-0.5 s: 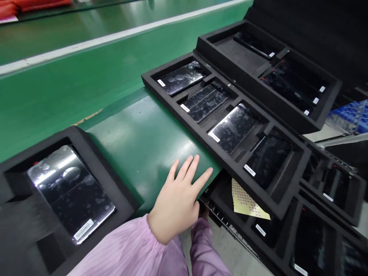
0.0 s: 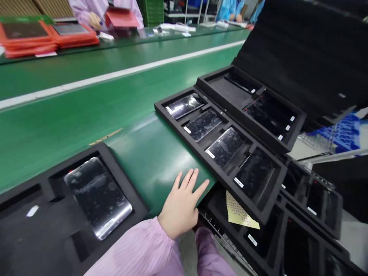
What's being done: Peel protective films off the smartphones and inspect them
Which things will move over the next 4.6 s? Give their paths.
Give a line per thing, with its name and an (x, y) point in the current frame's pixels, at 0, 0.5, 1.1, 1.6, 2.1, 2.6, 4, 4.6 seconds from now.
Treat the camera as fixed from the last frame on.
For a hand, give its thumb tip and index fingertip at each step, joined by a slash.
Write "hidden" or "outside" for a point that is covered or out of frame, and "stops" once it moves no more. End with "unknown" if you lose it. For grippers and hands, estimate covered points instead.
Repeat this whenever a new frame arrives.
smartphone with beige tape strips: (98, 197) (98, 197) (98, 197) (102, 182) (96, 183) (24, 248) (2, 250) (2, 250)
left hand: (195, 205)/(209, 180) (187, 238)/(195, 207) unknown

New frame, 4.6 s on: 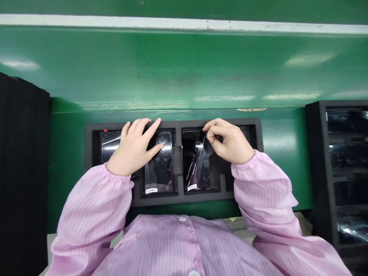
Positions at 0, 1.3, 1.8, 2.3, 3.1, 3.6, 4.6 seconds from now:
smartphone with gold camera rings: (110, 156) (110, 156) (110, 156) (110, 156) (107, 159) (120, 166) (113, 171)
left hand: (161, 142)/(160, 120) (161, 144)/(155, 122) (172, 159)/(158, 136) (144, 154)/(154, 145) (101, 165)/(101, 149) (102, 164)/(104, 147) (151, 136)/(153, 136)
right hand: (216, 140)/(214, 145) (197, 169)/(223, 149) (186, 161)/(209, 137) (211, 160)/(209, 143) (214, 158)/(213, 146) (194, 150)/(192, 135) (191, 135)/(191, 132)

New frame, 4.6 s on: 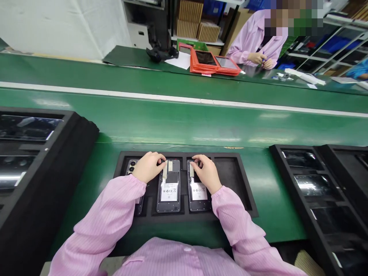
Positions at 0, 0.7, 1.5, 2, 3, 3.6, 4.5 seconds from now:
black foam tray with four slots: (185, 187) (185, 187) (185, 187) (178, 189) stops
smartphone with gold camera rings: (134, 184) (134, 184) (132, 185) (132, 192) stops
smartphone with beige tape strips: (198, 186) (198, 186) (198, 183) (197, 179) (195, 179) (196, 178) (189, 183)
left hand: (164, 162)/(165, 162) (161, 157)/(159, 157) (127, 155)/(124, 152) (115, 168)/(111, 156) (117, 168)/(113, 157) stops
right hand: (192, 162)/(192, 160) (218, 159)/(218, 157) (235, 164)/(240, 163) (168, 165)/(169, 165) (172, 174)/(169, 175) (170, 170)/(168, 165) (246, 167)/(255, 160)

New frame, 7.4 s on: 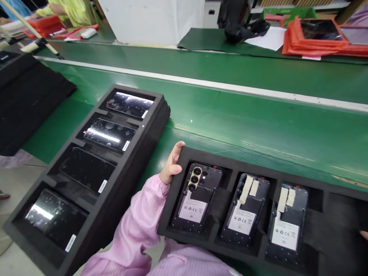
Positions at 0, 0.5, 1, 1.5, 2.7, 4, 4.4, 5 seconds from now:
black foam tray with four slots: (266, 216) (269, 212) (254, 217) (258, 216) (254, 216) hidden (282, 218) (287, 226)
smartphone with gold camera rings: (196, 198) (198, 200) (185, 194) (192, 189) (193, 188) hidden (205, 182) (206, 193)
smartphone with beige tape strips: (245, 209) (246, 209) (233, 207) (237, 204) (236, 204) hidden (256, 202) (260, 211)
smartphone with beige tape strips: (287, 224) (289, 220) (277, 222) (284, 222) (282, 222) hidden (310, 226) (316, 238)

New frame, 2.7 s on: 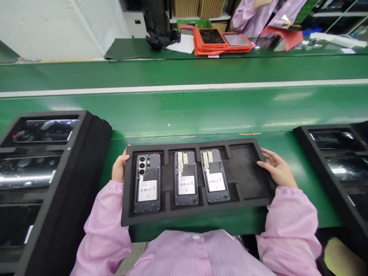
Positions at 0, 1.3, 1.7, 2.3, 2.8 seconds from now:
black foam tray with four slots: (199, 180) hidden (210, 172) (212, 176) (211, 177)
smartphone with gold camera rings: (148, 182) hidden (157, 172) (159, 181) (157, 184)
smartphone with beige tape strips: (186, 178) hidden (195, 170) (197, 175) (196, 176)
smartphone with beige tape strips: (214, 176) hidden (223, 169) (225, 175) (224, 173)

